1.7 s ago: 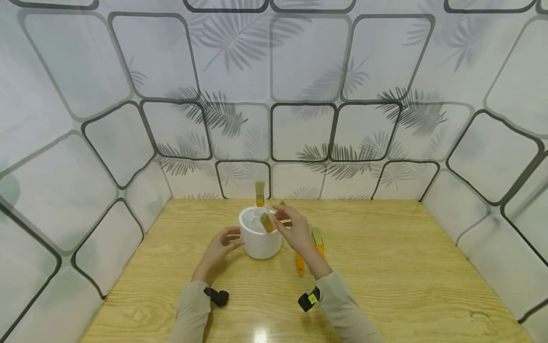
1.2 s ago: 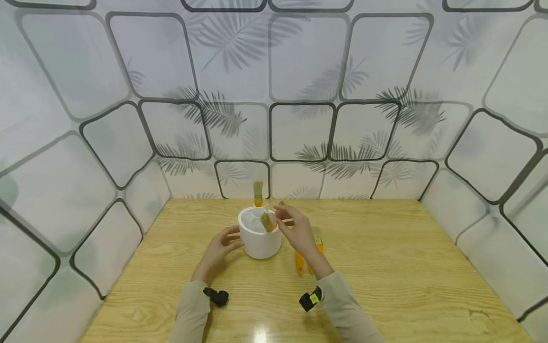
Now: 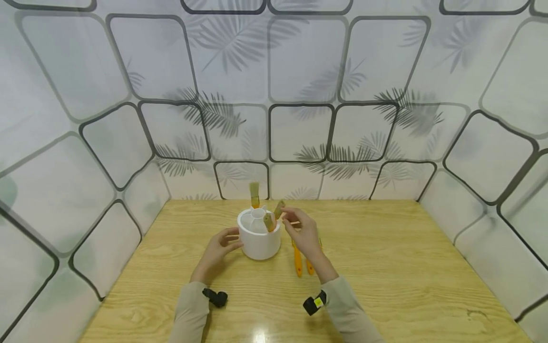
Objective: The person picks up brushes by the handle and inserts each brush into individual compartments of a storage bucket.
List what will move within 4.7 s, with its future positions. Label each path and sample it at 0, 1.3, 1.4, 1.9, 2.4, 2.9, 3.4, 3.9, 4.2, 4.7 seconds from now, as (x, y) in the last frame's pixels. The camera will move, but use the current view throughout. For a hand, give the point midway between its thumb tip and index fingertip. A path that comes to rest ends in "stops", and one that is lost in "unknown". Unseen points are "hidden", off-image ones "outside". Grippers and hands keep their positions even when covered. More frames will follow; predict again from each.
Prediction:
right hand: (283, 214) (301, 219) (302, 219) (308, 221) (312, 223) (315, 225) (316, 228) (317, 230) stops

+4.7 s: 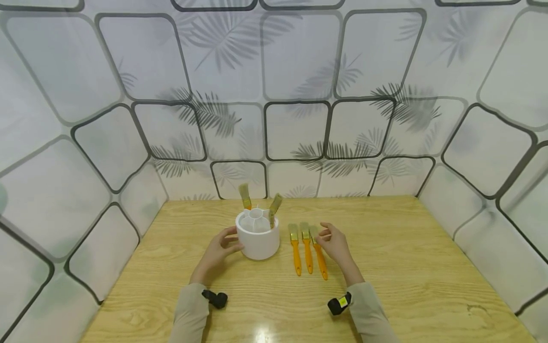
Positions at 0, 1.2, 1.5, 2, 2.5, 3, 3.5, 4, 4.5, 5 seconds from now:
right hand: (317, 229) (317, 238) (317, 240) (316, 242) (316, 243) (318, 244) (318, 245) (320, 240) stops

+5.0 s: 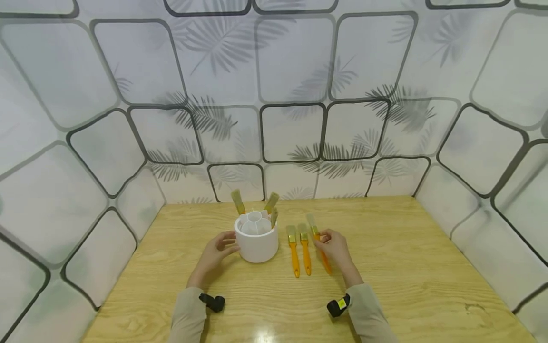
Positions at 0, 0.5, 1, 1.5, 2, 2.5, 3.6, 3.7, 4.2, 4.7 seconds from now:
orange-handled paintbrush: (319, 245) (319, 243) (317, 241) (314, 237) (311, 228) (308, 222) (301, 216) (300, 215) (297, 214) (294, 211)
right hand: (316, 238) (315, 236) (313, 234) (311, 230) (308, 223) (305, 217) (298, 211) (298, 210) (294, 209) (291, 206)

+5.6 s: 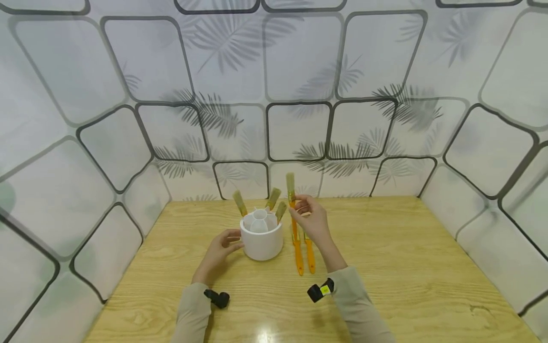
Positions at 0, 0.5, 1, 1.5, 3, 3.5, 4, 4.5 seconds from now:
orange-handled paintbrush: (293, 208) (292, 206) (290, 205) (288, 203) (282, 203) (277, 207) stops
right hand: (291, 203) (289, 202) (288, 202) (286, 201) (281, 203) (276, 206) stops

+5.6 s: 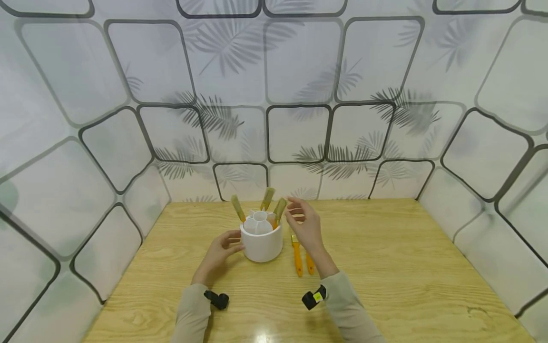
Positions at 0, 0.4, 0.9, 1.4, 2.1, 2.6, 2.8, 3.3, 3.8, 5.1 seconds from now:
right hand: (287, 205) (291, 206) (296, 208) (299, 211) (302, 214) (304, 217) (305, 218) (307, 223) (307, 227) (307, 238)

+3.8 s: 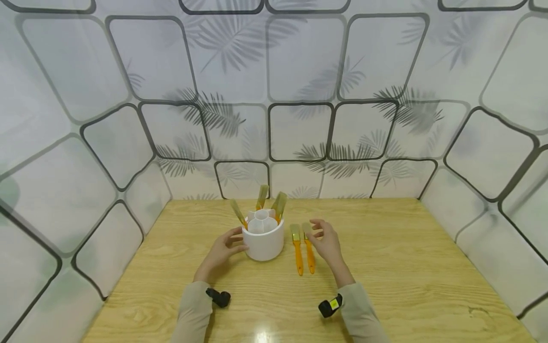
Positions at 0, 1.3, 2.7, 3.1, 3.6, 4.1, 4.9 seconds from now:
right hand: (308, 226) (309, 237) (308, 241) (309, 245) stops

